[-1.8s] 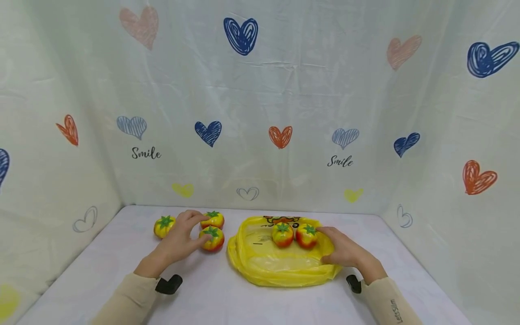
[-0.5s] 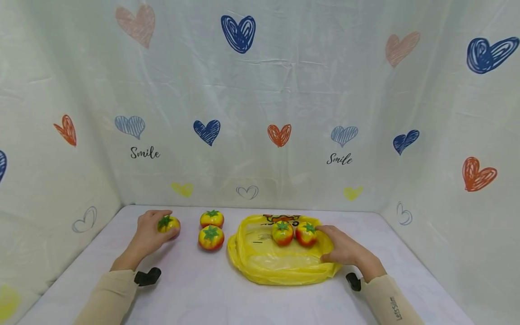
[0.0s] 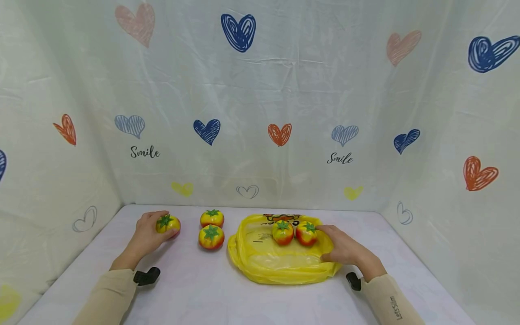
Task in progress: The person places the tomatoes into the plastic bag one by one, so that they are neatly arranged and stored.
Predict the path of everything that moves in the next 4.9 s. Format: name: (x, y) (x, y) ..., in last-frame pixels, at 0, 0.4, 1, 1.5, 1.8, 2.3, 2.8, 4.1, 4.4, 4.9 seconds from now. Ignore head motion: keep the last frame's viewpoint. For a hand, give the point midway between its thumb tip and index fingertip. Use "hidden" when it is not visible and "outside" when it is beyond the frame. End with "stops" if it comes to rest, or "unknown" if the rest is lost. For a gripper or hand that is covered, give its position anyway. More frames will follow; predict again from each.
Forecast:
yellow and red tomato: (167, 226) (168, 226) (169, 226) (169, 226) (170, 224) (175, 222) (183, 220) (202, 224) (205, 225) (210, 226)
left hand: (166, 224) (164, 226) (166, 226) (167, 226) (167, 224) (173, 222) (181, 220) (202, 225) (205, 227) (210, 228)

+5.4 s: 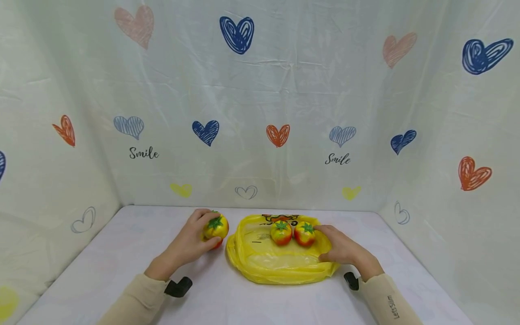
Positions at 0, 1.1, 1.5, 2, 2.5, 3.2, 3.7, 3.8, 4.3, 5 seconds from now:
yellow and red tomato: (215, 227) (243, 226) (249, 228) (255, 228) (258, 231) stops
left hand: (216, 229) (245, 229) (251, 230) (258, 230) (261, 233) stops

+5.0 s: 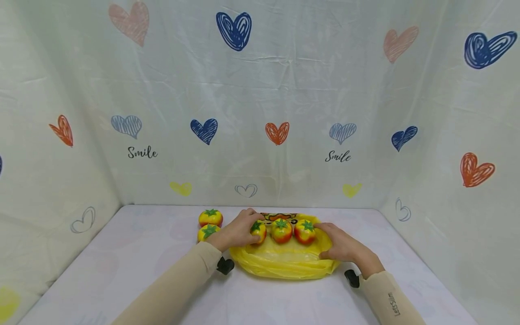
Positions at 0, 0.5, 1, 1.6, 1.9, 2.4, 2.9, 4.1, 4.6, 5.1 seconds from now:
left hand: (261, 232) (260, 231) (256, 233) (241, 236) (235, 236) (224, 235) (215, 234) (209, 237) stops

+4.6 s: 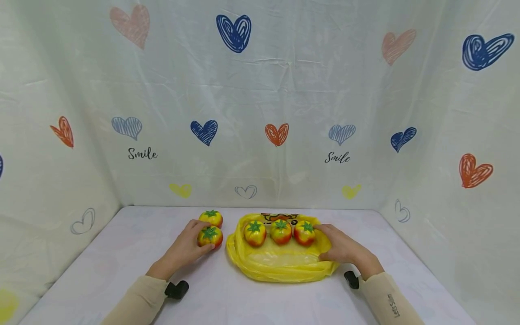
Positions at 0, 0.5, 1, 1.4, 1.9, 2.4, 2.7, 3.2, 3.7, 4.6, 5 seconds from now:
yellow and red tomato: (210, 237) (212, 239) (214, 241) (216, 241) (216, 242) (216, 239) (216, 238) (222, 238) (226, 241) (242, 242) (257, 241)
left hand: (209, 238) (210, 238) (213, 241) (215, 242) (214, 243) (215, 240) (216, 238) (221, 239) (226, 242) (244, 243) (259, 243)

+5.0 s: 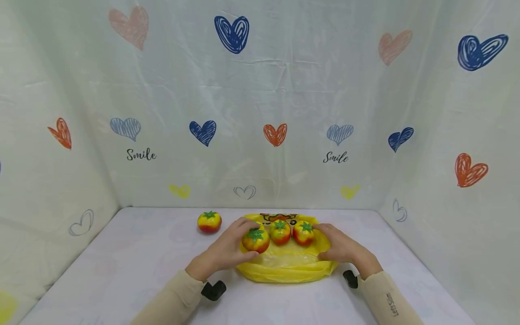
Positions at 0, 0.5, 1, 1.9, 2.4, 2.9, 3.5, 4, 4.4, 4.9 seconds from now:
yellow and red tomato: (255, 240) (269, 243) (280, 245) (295, 248) (297, 249) stops
left hand: (258, 244) (271, 244) (282, 247) (297, 250) stops

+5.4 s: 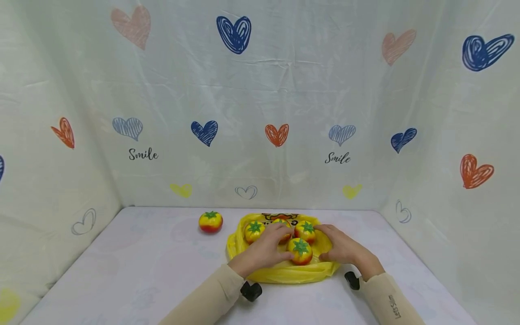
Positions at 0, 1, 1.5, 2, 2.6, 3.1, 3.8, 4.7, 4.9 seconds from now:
yellow and red tomato: (210, 222) (210, 222) (210, 222) (210, 222) (212, 221) (212, 220) (212, 221) (218, 218) (224, 217)
left hand: (293, 247) (255, 240) (232, 231) (219, 223) (215, 221) (212, 220) (212, 220) (219, 218) (225, 219)

